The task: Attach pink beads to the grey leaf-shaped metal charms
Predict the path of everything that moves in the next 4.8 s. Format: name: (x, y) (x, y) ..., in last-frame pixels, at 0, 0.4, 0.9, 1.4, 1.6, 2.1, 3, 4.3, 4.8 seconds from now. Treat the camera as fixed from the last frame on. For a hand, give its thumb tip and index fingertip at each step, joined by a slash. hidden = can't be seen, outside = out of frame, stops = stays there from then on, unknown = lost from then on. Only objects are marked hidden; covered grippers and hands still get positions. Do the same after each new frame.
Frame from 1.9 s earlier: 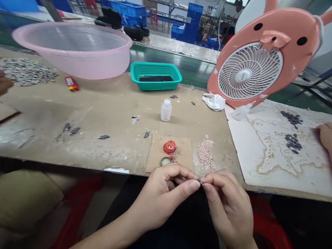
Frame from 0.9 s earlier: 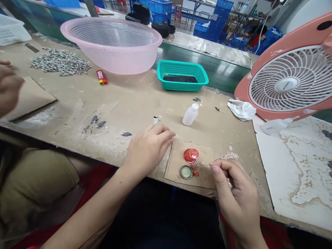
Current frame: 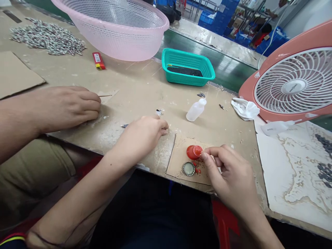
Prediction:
grey leaf-shaped charm: hidden (177, 154) (190, 173) (205, 191) (204, 190) (203, 190) (201, 191) hidden hidden
tiny pink bead: (202, 153) (217, 164) (212, 170) (210, 192) (209, 192) hidden hidden hidden hidden
left hand: (165, 130)/(167, 130) (178, 152)/(180, 149) (191, 175)/(191, 170) (206, 196)/(211, 189) (206, 195)/(211, 189) (207, 196)/(211, 190) (210, 200)/(206, 200) unknown
right hand: (205, 156)/(204, 159) (222, 162)/(216, 167) (217, 172)/(214, 176) (213, 191)/(209, 193) (213, 194)/(209, 195) (212, 191)/(207, 194) (209, 199)/(204, 196) (279, 205)/(262, 220) outside

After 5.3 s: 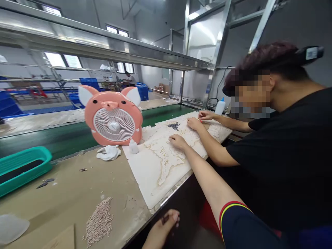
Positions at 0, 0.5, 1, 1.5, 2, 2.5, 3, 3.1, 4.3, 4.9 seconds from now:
left hand: (179, 205)/(181, 207) (187, 172)/(195, 167) unknown
right hand: (168, 140)/(169, 136) (177, 155)/(176, 157) (181, 176)/(183, 176) (191, 210)/(182, 215) outside (118, 242)/outside (130, 233)/(127, 234) (130, 232)/(126, 234) unknown

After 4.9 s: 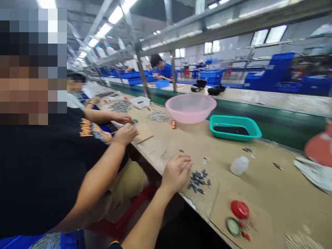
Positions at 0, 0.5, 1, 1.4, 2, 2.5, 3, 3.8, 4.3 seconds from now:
left hand: (190, 161)/(192, 161) (226, 190)/(234, 190) outside outside outside outside (201, 185)/(201, 188) (193, 184)/(193, 187) (203, 188)/(203, 195)

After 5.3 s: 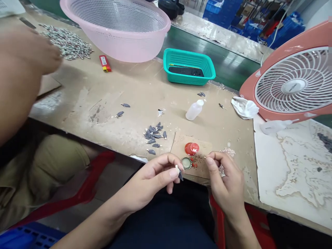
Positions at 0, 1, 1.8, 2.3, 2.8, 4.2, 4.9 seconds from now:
grey leaf-shaped charm: (180, 175) (178, 168) (186, 167) (210, 181) (208, 180) (203, 178) (201, 178)
tiny pink bead: (205, 157) (196, 150) (213, 157) (225, 180) (218, 182) hidden hidden
left hand: (181, 168)/(182, 172) (177, 163)/(176, 164) (186, 165)/(184, 164) (215, 183)/(217, 178) (217, 184)/(219, 177) (210, 183)/(214, 179) (205, 181)/(215, 181)
right hand: (209, 159)/(207, 162) (200, 153)/(199, 156) (215, 156)/(214, 164) (228, 179)/(225, 184) (222, 183)/(220, 185) (212, 181)/(210, 183) (209, 180)/(207, 180)

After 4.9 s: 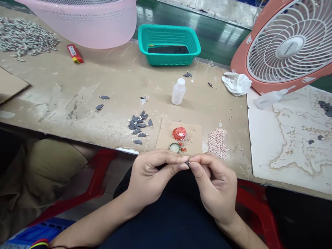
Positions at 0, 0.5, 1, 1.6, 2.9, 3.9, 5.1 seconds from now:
grey leaf-shaped charm: (187, 163) hidden hidden (107, 117) stops
grey leaf-shaped charm: hidden hidden hidden hidden hidden (178, 158) (189, 165)
tiny pink bead: hidden hidden hidden hidden (181, 135) (194, 157) hidden
right hand: (192, 164)/(189, 164) (238, 149)/(235, 146) (238, 153)/(236, 152) (206, 167)/(204, 163) (184, 136)/(185, 139) (198, 155)/(194, 161) (193, 168)/(190, 168)

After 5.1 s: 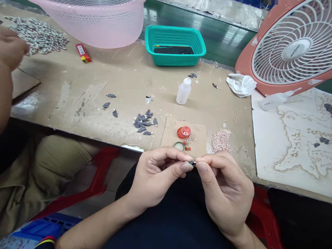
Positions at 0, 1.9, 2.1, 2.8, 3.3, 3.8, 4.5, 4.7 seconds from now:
grey leaf-shaped charm: (192, 163) hidden (117, 117) stops
grey leaf-shaped charm: (147, 133) (147, 133) (147, 133) (147, 133) (147, 133) (154, 139) (170, 150) (186, 158)
tiny pink bead: hidden hidden hidden (196, 167) (195, 159) (187, 134) (198, 141) (200, 154)
right hand: (198, 165)/(196, 164) (238, 150)/(236, 151) (232, 162)/(230, 162) (201, 168)/(197, 162) (198, 159)/(196, 159) (192, 135)/(189, 137) (201, 141)/(198, 142) (203, 155)/(200, 153)

